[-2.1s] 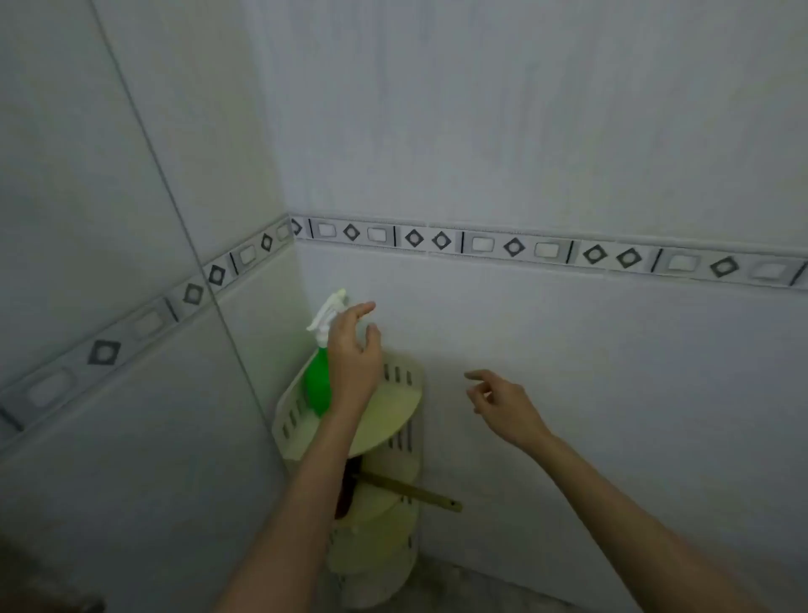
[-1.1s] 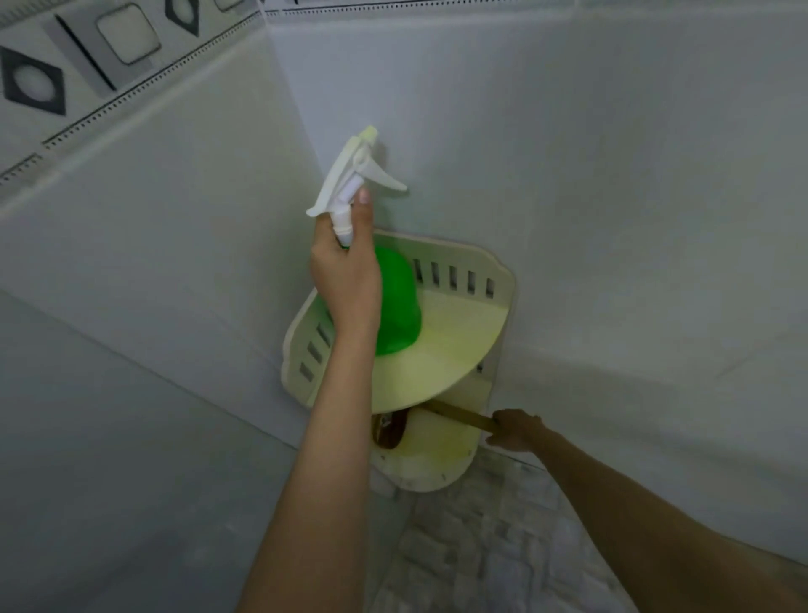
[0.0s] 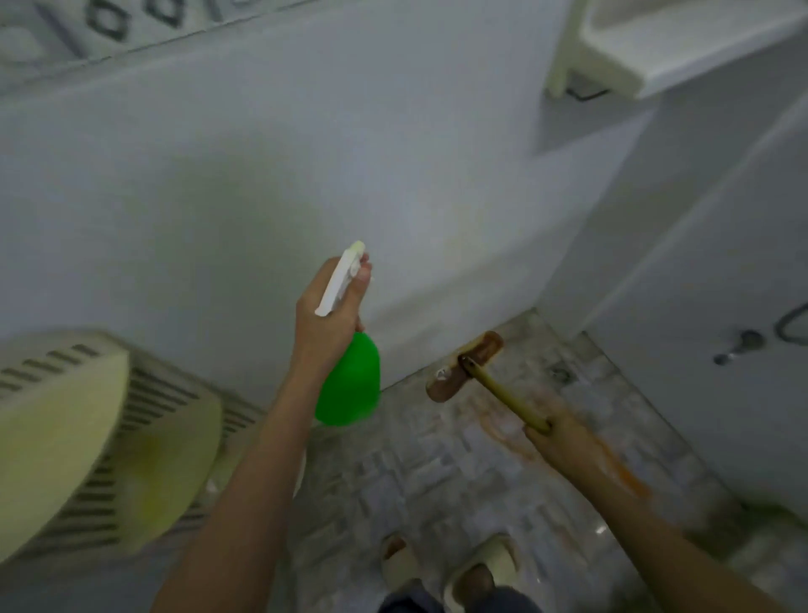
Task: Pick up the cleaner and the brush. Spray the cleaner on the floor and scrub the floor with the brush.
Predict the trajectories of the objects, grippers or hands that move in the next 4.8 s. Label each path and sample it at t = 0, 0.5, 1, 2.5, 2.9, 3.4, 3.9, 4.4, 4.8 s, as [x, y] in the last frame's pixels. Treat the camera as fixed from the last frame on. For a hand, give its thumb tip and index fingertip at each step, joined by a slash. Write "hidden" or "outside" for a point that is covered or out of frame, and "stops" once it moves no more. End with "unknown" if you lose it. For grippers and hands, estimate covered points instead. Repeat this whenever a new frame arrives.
green spray bottle with white trigger: [352, 358] [551, 414] [541, 434] [560, 461] [569, 459] [567, 462] [560, 463] [548, 471] [553, 473]
wooden long-handled scrub brush: [480, 374] [690, 422] [662, 460] [654, 486] stops
left hand: [362, 268]/[369, 260] [613, 379]/[604, 382] [602, 435]/[601, 432] [603, 449]/[592, 456] [612, 449]/[601, 454] [611, 450]/[600, 458] [613, 452]/[597, 461] [608, 468]/[588, 473] [614, 471]/[595, 475]
right hand: [528, 427]/[542, 446] [688, 478]/[687, 494] [648, 488]/[645, 498] [643, 508]/[657, 498] stops

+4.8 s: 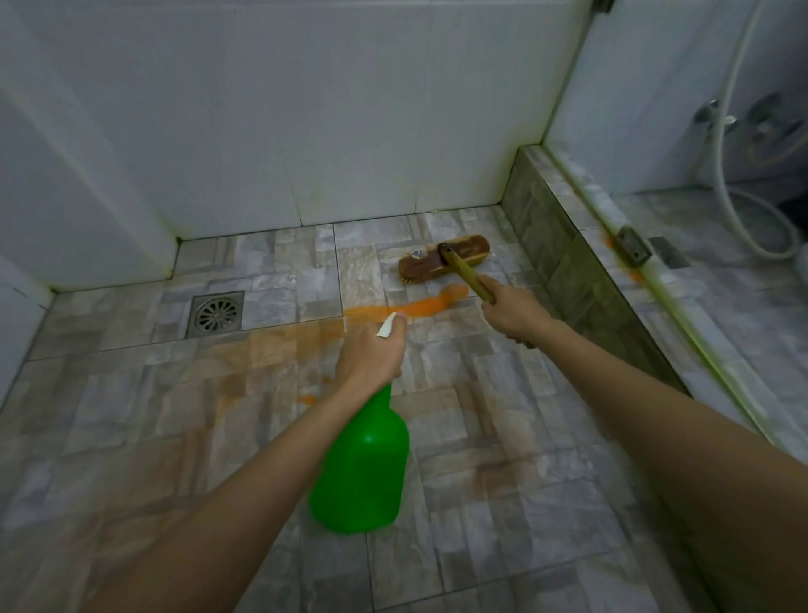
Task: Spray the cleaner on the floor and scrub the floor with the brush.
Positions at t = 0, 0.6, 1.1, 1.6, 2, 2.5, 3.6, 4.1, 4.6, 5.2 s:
green spray bottle with white trigger: [369, 440] [368, 441] [360, 439] [397, 420] [348, 447] [272, 503] [267, 591] [366, 562] [389, 476] [369, 405]
wooden long-handled scrub brush: [457, 263] [457, 260] [479, 249] [487, 258] [483, 268] [439, 276] [400, 282] [509, 285] [537, 322] [505, 286]
left hand: [404, 306]/[402, 351] [411, 310]/[407, 355] [407, 310]/[406, 351] [436, 296]/[434, 342] [382, 315]/[386, 355] [300, 349]/[309, 398] [330, 417]/[336, 469] [449, 415]/[435, 460] [434, 339]/[438, 382] [399, 277]/[405, 321]
right hand: [486, 301]/[475, 273] [490, 294]/[478, 270] [506, 275]/[484, 252] [517, 275]/[503, 268] [514, 295]/[502, 282] [470, 307]/[459, 288] [440, 312]/[429, 289] [549, 321]/[537, 298] [575, 349]/[561, 329] [543, 301]/[549, 306]

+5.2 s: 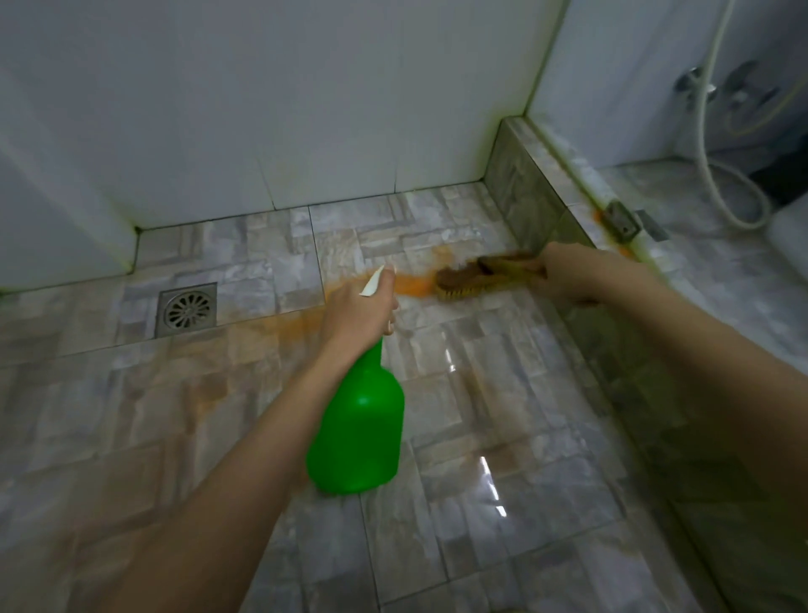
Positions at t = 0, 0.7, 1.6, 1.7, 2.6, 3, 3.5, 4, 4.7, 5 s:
green spray bottle with white trigger: [362, 399] [332, 353] [317, 351] [313, 356] [295, 419] [283, 432] [258, 442] [255, 467] [253, 470] [246, 455]
wooden long-handled scrub brush: [495, 267] [467, 226] [431, 181] [434, 187] [441, 260] [404, 240] [391, 286] [394, 277] [378, 242] [365, 230]
left hand: [387, 262]/[395, 309] [352, 228]/[360, 255] [324, 226]/[340, 246] [323, 231]/[339, 252] [319, 283]/[332, 306] [304, 291]/[320, 316] [267, 295]/[287, 317] [286, 323]/[292, 354] [284, 321]/[293, 355] [264, 306]/[281, 337]
right hand: [535, 281]/[540, 285] [507, 236]/[506, 239] [459, 200]/[448, 195] [467, 200]/[465, 208] [483, 269]/[462, 264] [448, 263]/[403, 236] [424, 281]/[410, 276] [444, 296]/[393, 265] [423, 274]/[375, 235] [403, 263]/[358, 226]

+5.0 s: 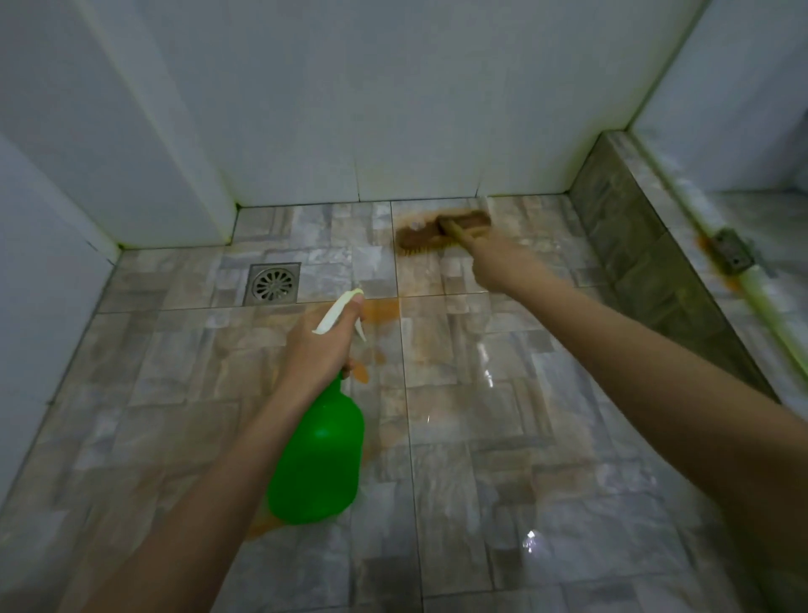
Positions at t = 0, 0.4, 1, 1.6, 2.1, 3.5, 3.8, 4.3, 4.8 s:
green spray bottle with white trigger: [324, 426] [324, 417] [281, 436] [257, 495] [256, 498] [122, 560] [88, 550] outside outside
wooden long-handled scrub brush: [453, 230] [433, 209] [413, 241] [369, 242] [415, 322] [310, 250] [263, 221] [221, 293] [133, 354]
left hand: [359, 289]/[366, 321] [347, 280]/[360, 311] [291, 297]/[310, 327] [264, 335]/[288, 364] [265, 338]/[290, 368] [99, 368]/[146, 390] [83, 366]/[133, 386] outside outside
right hand: [487, 266]/[447, 225] [468, 246]/[429, 200] [447, 265]/[408, 223] [403, 261]/[363, 234] [468, 319]/[448, 317] [332, 269]/[323, 244] [286, 252]/[262, 211] [263, 334]/[218, 273] [177, 394]/[136, 333]

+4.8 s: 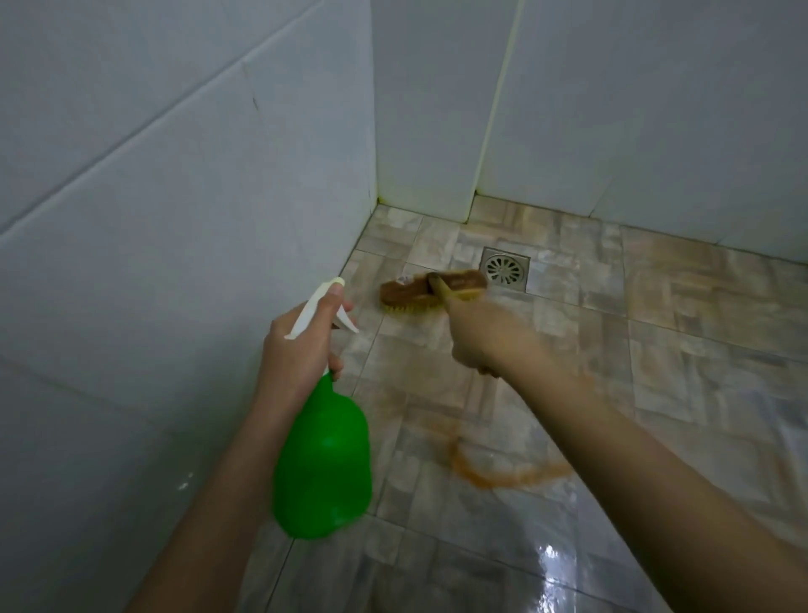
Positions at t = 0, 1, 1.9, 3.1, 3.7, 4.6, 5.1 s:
green spray bottle with white trigger: [324, 427] [271, 452] [251, 498] outside outside [349, 608] [350, 595]
wooden long-handled scrub brush: [442, 289] [407, 241] [405, 283] [498, 454] [579, 412] [564, 471] [572, 520]
left hand: [334, 280]/[356, 308] [274, 299]/[302, 322] [266, 323]/[293, 345] [401, 440]/[413, 461] [453, 494]/[429, 554] [435, 435]/[424, 475] [422, 418]/[427, 458]
right hand: [470, 336]/[444, 273] [433, 288]/[408, 230] [442, 327]/[421, 294] [557, 540]/[528, 467] [619, 478]/[602, 423] [614, 557]/[575, 460] outside/[606, 525]

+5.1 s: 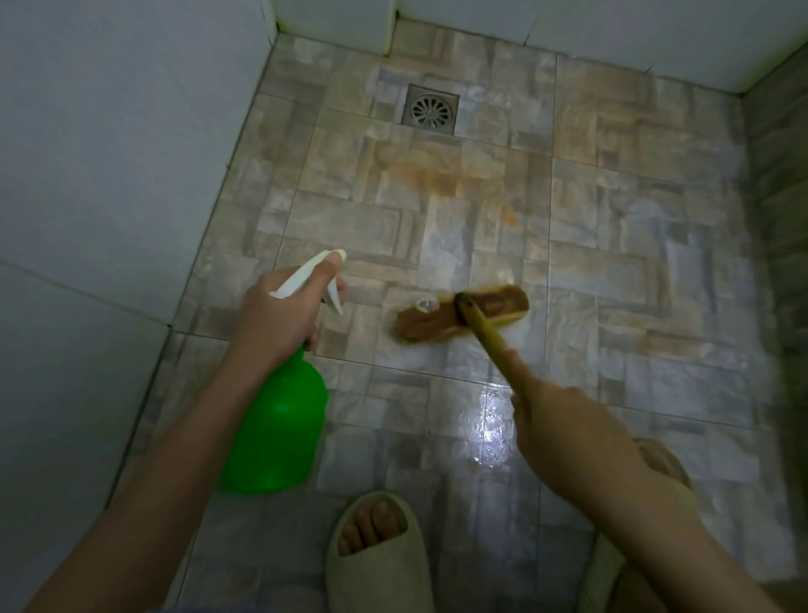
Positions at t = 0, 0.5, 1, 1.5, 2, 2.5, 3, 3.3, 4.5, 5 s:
green spray bottle with white trigger: [284, 398] [296, 376] [300, 360] [310, 362] [363, 342] [364, 325] [361, 320] [405, 335] [565, 379] [660, 470]
wooden long-handled scrub brush: [475, 317] [451, 224] [444, 137] [441, 131] [534, 182] [521, 163] [518, 181] [578, 194] [690, 311] [765, 367]
left hand: [334, 245]/[346, 287] [340, 224]/[356, 260] [339, 205]/[353, 243] [357, 214]/[369, 253] [420, 203]/[425, 248] [412, 188]/[425, 221] [413, 178]/[421, 216] [475, 212]/[477, 250] [685, 297]/[651, 333] [753, 363]/[706, 390]
right hand: [520, 391]/[501, 315] [477, 289]/[453, 206] [465, 188]/[438, 119] [472, 179]/[434, 117] [563, 234]/[541, 185] [565, 205]/[541, 171] [561, 226]/[538, 190] [601, 248]/[585, 200] [723, 381]/[722, 317] [788, 438]/[795, 374]

